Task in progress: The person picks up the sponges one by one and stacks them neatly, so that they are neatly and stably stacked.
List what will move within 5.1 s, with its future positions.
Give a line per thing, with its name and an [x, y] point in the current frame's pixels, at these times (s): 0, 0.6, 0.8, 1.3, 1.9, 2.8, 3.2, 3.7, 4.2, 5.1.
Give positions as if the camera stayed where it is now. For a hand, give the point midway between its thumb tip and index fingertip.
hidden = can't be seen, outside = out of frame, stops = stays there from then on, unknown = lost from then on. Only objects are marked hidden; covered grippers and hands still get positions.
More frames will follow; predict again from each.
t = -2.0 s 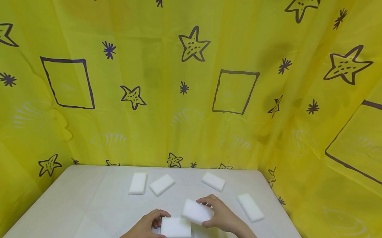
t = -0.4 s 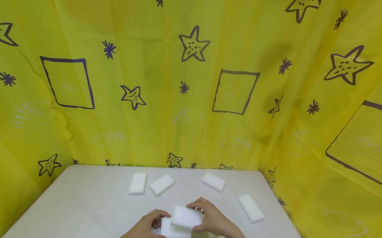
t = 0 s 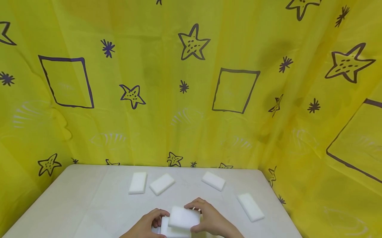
white rectangular sponge: [184, 218] [181, 221] [180, 221] [177, 223] stops
right hand: [190, 221] [186, 223] [184, 224] [182, 225] stops

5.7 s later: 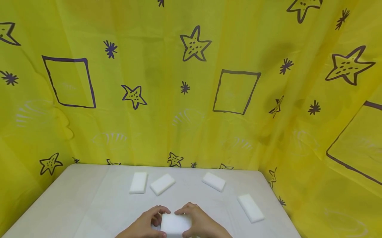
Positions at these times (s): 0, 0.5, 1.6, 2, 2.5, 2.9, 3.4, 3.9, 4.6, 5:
right hand: [181, 227] [181, 228] [218, 201] [241, 195] [253, 205] [255, 207] [254, 209] stops

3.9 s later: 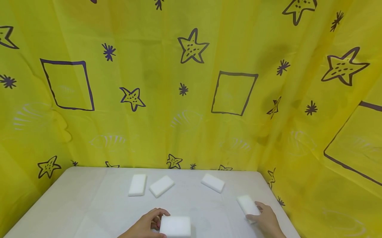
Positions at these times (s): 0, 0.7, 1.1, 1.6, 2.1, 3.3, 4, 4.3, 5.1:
white rectangular sponge: [249, 208] [249, 208] [249, 208] [249, 208] [247, 208] [234, 209] [224, 208] [222, 208] [213, 206]
right hand: [255, 211] [255, 212] [255, 212] [255, 212] [252, 212] [238, 211] [229, 211] [227, 211] [218, 210]

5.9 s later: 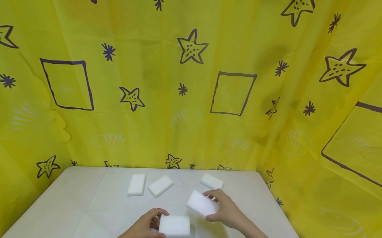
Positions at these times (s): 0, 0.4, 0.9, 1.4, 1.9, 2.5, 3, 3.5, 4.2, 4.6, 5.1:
white rectangular sponge: [202, 204] [198, 205] [192, 208] [185, 214] [182, 218] [178, 221] [177, 222] stops
right hand: [207, 209] [202, 210] [196, 213] [190, 218] [186, 222] [183, 223] [181, 224] stops

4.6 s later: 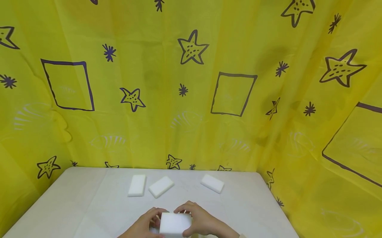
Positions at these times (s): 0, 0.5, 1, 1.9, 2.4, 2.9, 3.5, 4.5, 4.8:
right hand: [181, 227] [181, 226] [182, 226] [184, 221] [201, 190] [215, 180] [217, 183] stops

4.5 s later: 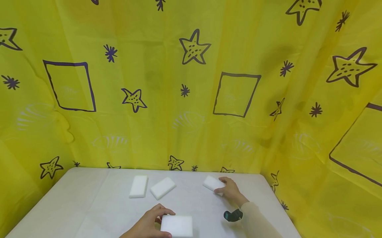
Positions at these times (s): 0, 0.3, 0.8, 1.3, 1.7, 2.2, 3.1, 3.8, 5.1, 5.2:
white rectangular sponge: [214, 184] [213, 184] [214, 184] [213, 185] [210, 185] [207, 187] [198, 193] [194, 197] [188, 209] [187, 210]
right hand: [221, 186] [220, 186] [220, 186] [219, 186] [216, 187] [212, 189] [203, 196] [199, 200] [194, 211] [193, 212]

